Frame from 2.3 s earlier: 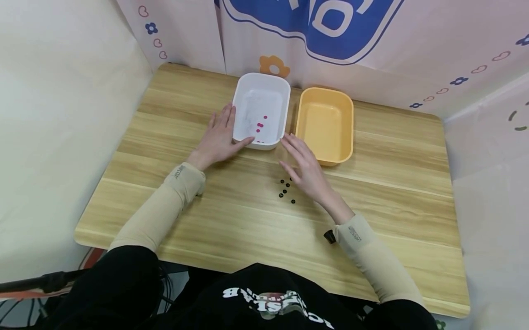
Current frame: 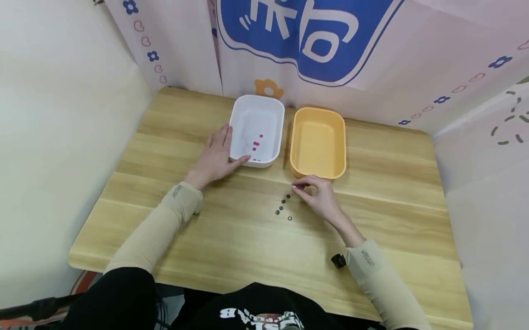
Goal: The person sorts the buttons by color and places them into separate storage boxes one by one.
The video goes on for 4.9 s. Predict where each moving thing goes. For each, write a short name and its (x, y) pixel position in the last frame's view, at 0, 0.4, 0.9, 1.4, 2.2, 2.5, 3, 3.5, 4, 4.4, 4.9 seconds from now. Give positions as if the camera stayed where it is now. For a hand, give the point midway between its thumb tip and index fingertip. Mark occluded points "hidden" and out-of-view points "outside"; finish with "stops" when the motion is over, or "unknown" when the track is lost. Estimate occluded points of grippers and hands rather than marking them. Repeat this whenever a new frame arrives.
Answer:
small black button: (294, 187) (316, 163) (318, 154) stops
small black button: (288, 196) (288, 196) (288, 196) (288, 196) (288, 196) (288, 196) (290, 199) (291, 199) (291, 196) (293, 195) (308, 172)
right hand: (286, 187) (304, 162) (313, 148) (309, 158) (285, 195) (280, 197) (282, 198) (282, 198) (282, 195) (283, 196) (296, 172)

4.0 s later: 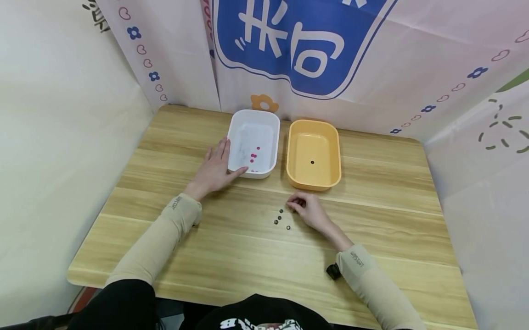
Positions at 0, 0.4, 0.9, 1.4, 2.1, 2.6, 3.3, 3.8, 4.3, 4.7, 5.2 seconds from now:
small black button: (288, 204) (289, 203) (303, 180) (313, 161) (310, 176) stops
small black button: (281, 211) (281, 211) (281, 211) (281, 211) (281, 211) (281, 211) (281, 211) (283, 210) (284, 206) (291, 191) (310, 161)
right hand: (280, 203) (281, 204) (292, 180) (304, 159) (295, 165) (280, 193) (273, 212) (275, 211) (274, 207) (283, 192) (302, 160)

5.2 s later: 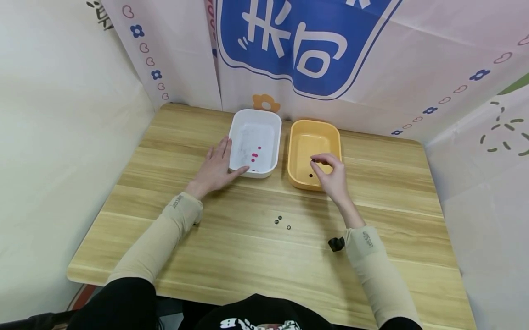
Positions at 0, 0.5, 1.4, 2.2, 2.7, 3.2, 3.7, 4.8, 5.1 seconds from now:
small black button: (313, 160) (297, 167) stops
small black button: (280, 217) (280, 217) (280, 217) (280, 217) (281, 217) (280, 219) (280, 220) (291, 204) (302, 188)
right hand: (303, 160) (308, 156) (289, 187) (275, 214) (273, 218) (272, 218) (272, 218) (282, 206) (292, 188)

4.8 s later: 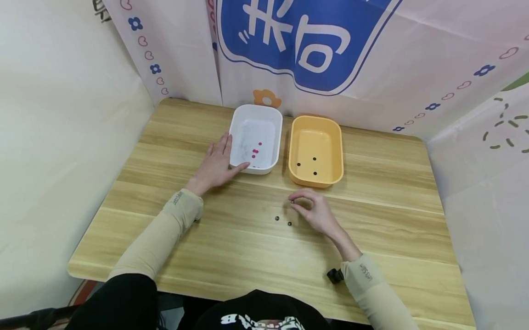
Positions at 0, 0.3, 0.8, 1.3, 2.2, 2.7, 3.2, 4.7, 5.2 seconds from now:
small black button: (292, 201) (303, 185) (321, 158) (317, 161) stops
small black button: (277, 218) (277, 218) (277, 218) (277, 218) (277, 218) (277, 218) (277, 218) (300, 182) (309, 162)
right hand: (283, 203) (293, 185) (311, 158) (306, 160) (276, 199) (269, 216) (269, 218) (290, 183) (301, 161)

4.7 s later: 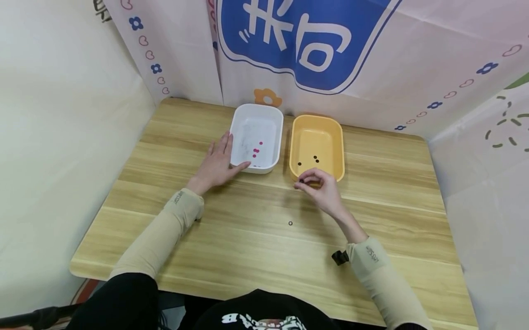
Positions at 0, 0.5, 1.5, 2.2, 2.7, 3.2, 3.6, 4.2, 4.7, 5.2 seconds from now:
small black button: (301, 182) (310, 161) (307, 177) stops
small black button: (290, 223) (290, 223) (290, 223) (290, 223) (290, 223) (290, 221) (291, 213) (290, 209) (298, 198) (317, 154)
right hand: (290, 182) (302, 160) (304, 171) (296, 191) (285, 215) (282, 222) (284, 214) (283, 209) (291, 199) (309, 155)

